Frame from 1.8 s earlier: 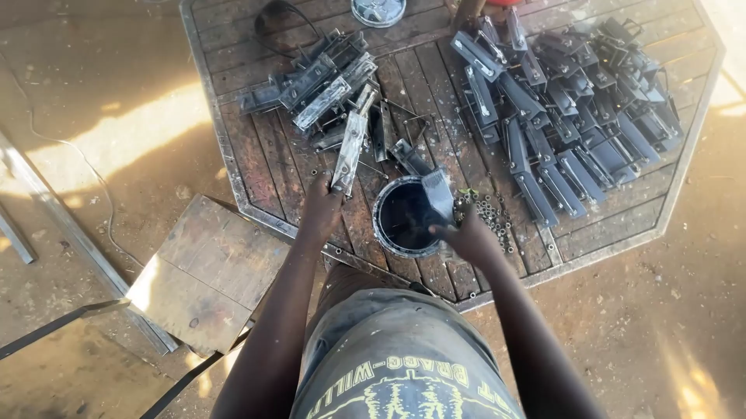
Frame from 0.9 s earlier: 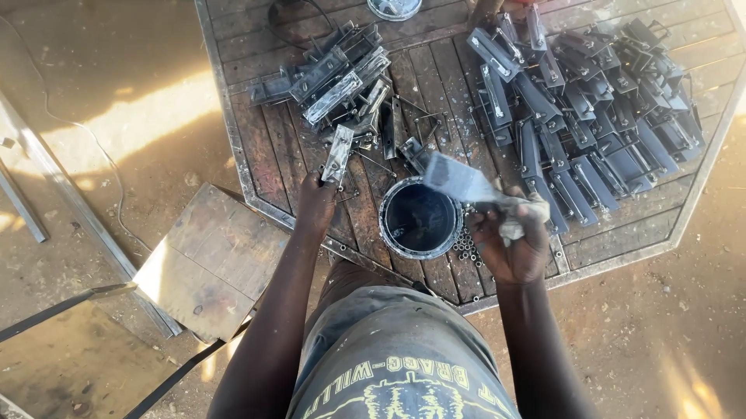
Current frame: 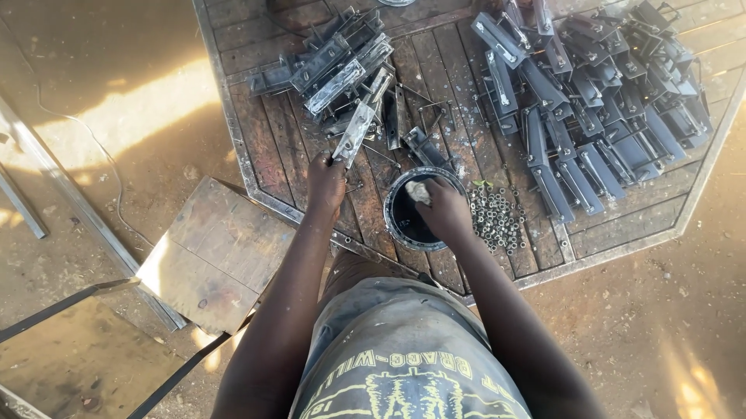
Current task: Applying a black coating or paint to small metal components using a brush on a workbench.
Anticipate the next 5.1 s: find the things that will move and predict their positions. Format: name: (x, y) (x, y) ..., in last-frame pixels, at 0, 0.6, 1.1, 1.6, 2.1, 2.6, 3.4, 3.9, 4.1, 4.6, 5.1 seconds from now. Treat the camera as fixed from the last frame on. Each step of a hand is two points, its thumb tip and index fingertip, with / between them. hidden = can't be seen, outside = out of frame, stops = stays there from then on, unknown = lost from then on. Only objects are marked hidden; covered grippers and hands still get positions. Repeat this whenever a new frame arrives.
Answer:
paintbrush with rag-wrapped handle: (417, 196) (425, 189) (463, 204) (469, 208) (474, 207) (494, 193) (504, 184) (501, 185) (434, 203) (520, 179) (445, 208)
metal angle bracket with holes: (354, 134) (357, 131) (370, 138) (395, 136) (394, 144) (409, 155) (399, 182) (405, 175) (416, 170) (416, 179) (423, 165)
left hand: (341, 161)/(346, 158) (343, 160)/(347, 158) (353, 165)/(357, 163) (373, 165)/(379, 164) (363, 166)/(370, 168) (368, 173)/(375, 165) (359, 185)/(366, 184) (357, 180)/(368, 179) (375, 181)/(384, 181) (371, 185)/(381, 187) (380, 183)/(391, 186)
right hand: (416, 206)/(424, 192) (420, 199)/(431, 172) (462, 199)/(467, 193) (479, 198)/(479, 200) (481, 207)/(484, 200) (512, 186)/(509, 187) (519, 180)/(520, 178) (501, 188)/(509, 185) (432, 212)/(446, 198) (515, 182)/(526, 174) (434, 214)/(445, 205)

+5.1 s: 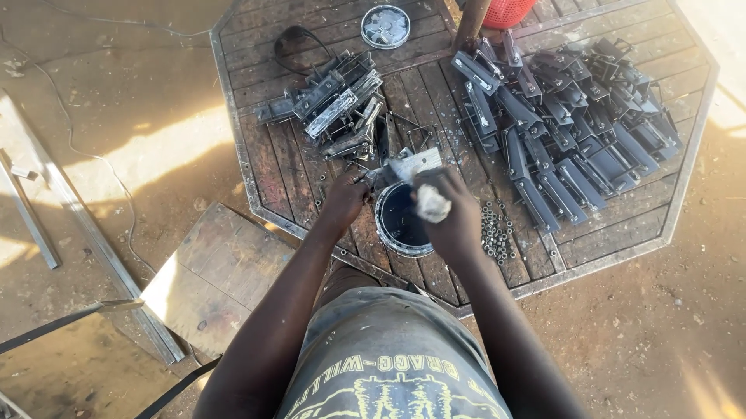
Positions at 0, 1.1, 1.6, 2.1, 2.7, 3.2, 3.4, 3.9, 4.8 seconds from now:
paintbrush with rag-wrapped handle: (417, 190) (462, 161) (512, 148) (427, 213) (454, 177) (444, 197) (496, 141) (448, 195) (534, 109)
metal angle bracket with holes: (404, 168) (405, 155) (412, 169) (406, 144) (413, 127) (412, 127) (428, 146) (423, 135) (414, 139)
left hand: (367, 184)/(376, 187) (375, 174)/(372, 184) (374, 179)/(362, 192) (374, 169)/(373, 173) (382, 157)/(383, 157) (379, 155)/(387, 152) (388, 163)/(397, 162) (391, 159)/(396, 158) (375, 152)/(378, 160)
right hand: (408, 196)/(417, 187) (460, 170)/(463, 162) (518, 146)/(526, 147) (418, 222)/(426, 209) (451, 183)/(454, 175) (430, 204)/(437, 193) (497, 143)/(494, 131) (454, 188)/(459, 178) (533, 110)/(542, 103)

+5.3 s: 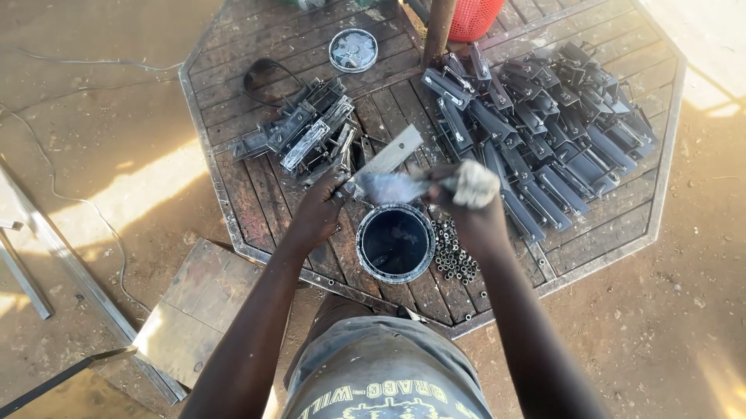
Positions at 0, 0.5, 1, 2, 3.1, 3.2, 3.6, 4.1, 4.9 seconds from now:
paintbrush with rag-wrapped handle: (427, 187) (477, 166) (425, 187) (408, 200) (423, 225) (431, 224) (427, 228) (425, 212) (458, 200)
metal angle bracket with holes: (387, 159) (382, 170) (386, 179) (373, 185) (337, 181) (343, 184) (352, 189) (376, 202) (376, 208)
left hand: (345, 184)/(351, 184) (346, 187)/(352, 187) (379, 199)/(374, 204) (352, 204)/(356, 217) (311, 200)/(317, 213) (309, 199)/(316, 213) (325, 204)/(331, 216) (341, 214)/(350, 220) (339, 221)/(347, 225)
right hand: (421, 191)/(423, 176) (461, 173)/(477, 153) (395, 196)/(404, 198) (395, 204)/(403, 192) (424, 207)/(428, 217) (436, 208)/(442, 216) (443, 211)/(440, 216) (435, 197)/(436, 198) (466, 188)/(474, 192)

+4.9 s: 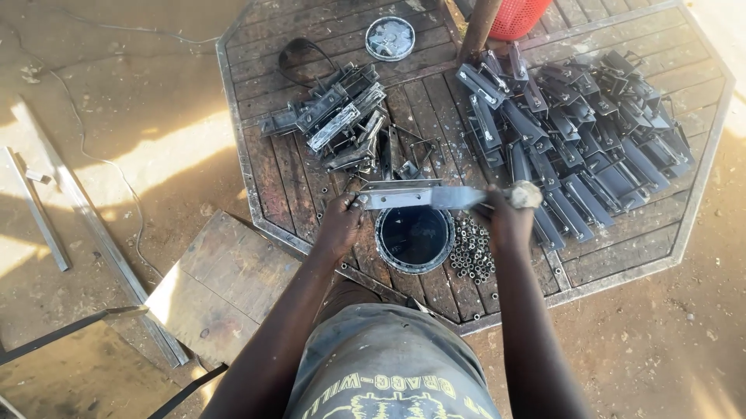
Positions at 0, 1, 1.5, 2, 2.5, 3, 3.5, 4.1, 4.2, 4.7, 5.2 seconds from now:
paintbrush with rag-wrapped handle: (483, 197) (468, 192) (426, 179) (452, 160) (443, 156) (446, 149) (437, 169) (512, 142) (538, 146) (477, 152) (492, 156)
metal angle bracket with holes: (400, 196) (398, 168) (404, 168) (412, 165) (406, 156) (407, 149) (421, 142) (417, 147) (414, 146) (431, 154) (435, 151)
left hand: (361, 204)/(369, 209) (374, 186)/(375, 195) (380, 178)/(387, 190) (365, 172)/(371, 179) (375, 161)/(383, 170) (364, 159)/(371, 165) (379, 158)/(377, 163) (375, 158)/(381, 159) (367, 157)/(365, 151) (384, 157)/(379, 143) (394, 158)/(388, 145)
right hand: (493, 185)/(500, 191) (463, 196)/(467, 186) (432, 182)/(438, 167) (454, 168)/(467, 153) (430, 163)/(443, 149) (448, 153)/(458, 144) (426, 172)/(440, 159) (510, 141)/(522, 135) (530, 148)/(548, 144) (482, 143)/(497, 139) (502, 143)/(516, 138)

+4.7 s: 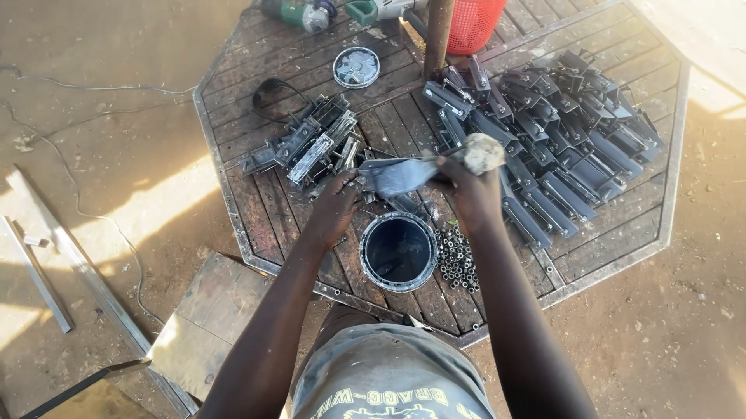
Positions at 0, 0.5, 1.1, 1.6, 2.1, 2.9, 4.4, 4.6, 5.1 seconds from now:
paintbrush with rag-wrapped handle: (435, 168) (449, 170) (476, 164) (475, 150) (442, 160) (464, 170) (432, 229) (429, 230) (421, 237)
metal angle bracket with holes: (397, 173) (401, 170) (391, 164) (384, 157) (397, 164) (396, 183) (338, 196) (329, 193) (319, 196)
left hand: (351, 183)/(348, 170) (362, 183)/(357, 170) (352, 177)/(347, 171) (347, 175)/(355, 174) (352, 180)/(346, 174) (342, 198)/(348, 187) (310, 224)/(313, 223) (305, 223)/(309, 224) (297, 223)/(299, 226)
right hand: (437, 159)/(451, 153) (455, 156)/(469, 150) (475, 167)/(493, 157) (470, 160)/(478, 147) (443, 160)/(453, 147) (472, 160)/(479, 156) (446, 243)/(447, 237) (436, 242)/(443, 231) (451, 237)/(457, 238)

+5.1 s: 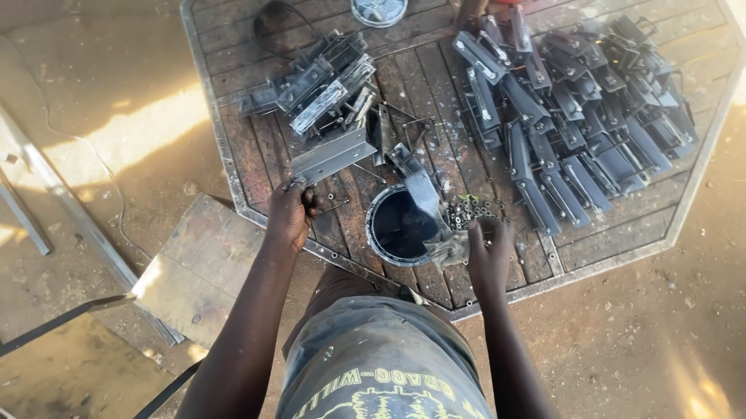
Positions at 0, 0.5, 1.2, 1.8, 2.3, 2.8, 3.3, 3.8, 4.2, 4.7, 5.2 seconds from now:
paintbrush with rag-wrapped handle: (437, 221) (437, 221) (437, 221) (437, 221) (437, 221) (458, 189) (517, 87) (512, 128) (545, 96) (518, 134) (436, 214)
metal angle bracket with holes: (333, 155) (271, 150) (286, 113) (371, 80) (368, 94) (388, 96) (427, 95) (434, 89) (439, 93) (398, 87) (382, 105)
left hand: (306, 183)/(308, 186) (277, 195)/(278, 198) (294, 161)/(290, 162) (370, 138)/(367, 136) (369, 152)/(366, 150) (384, 153)/(380, 154) (404, 158)/(398, 160) (410, 152)/(405, 154) (410, 153)/(401, 163) (387, 148)/(384, 150) (374, 160)/(372, 159)
right hand: (475, 222)/(480, 222) (326, 203)/(329, 201) (348, 141)/(344, 138) (444, 114)/(435, 101) (464, 186)/(483, 183) (486, 213)/(485, 199) (565, 115)/(556, 87) (562, 141)/(552, 116) (601, 133)/(589, 99) (539, 163)/(532, 155) (439, 230)/(449, 237)

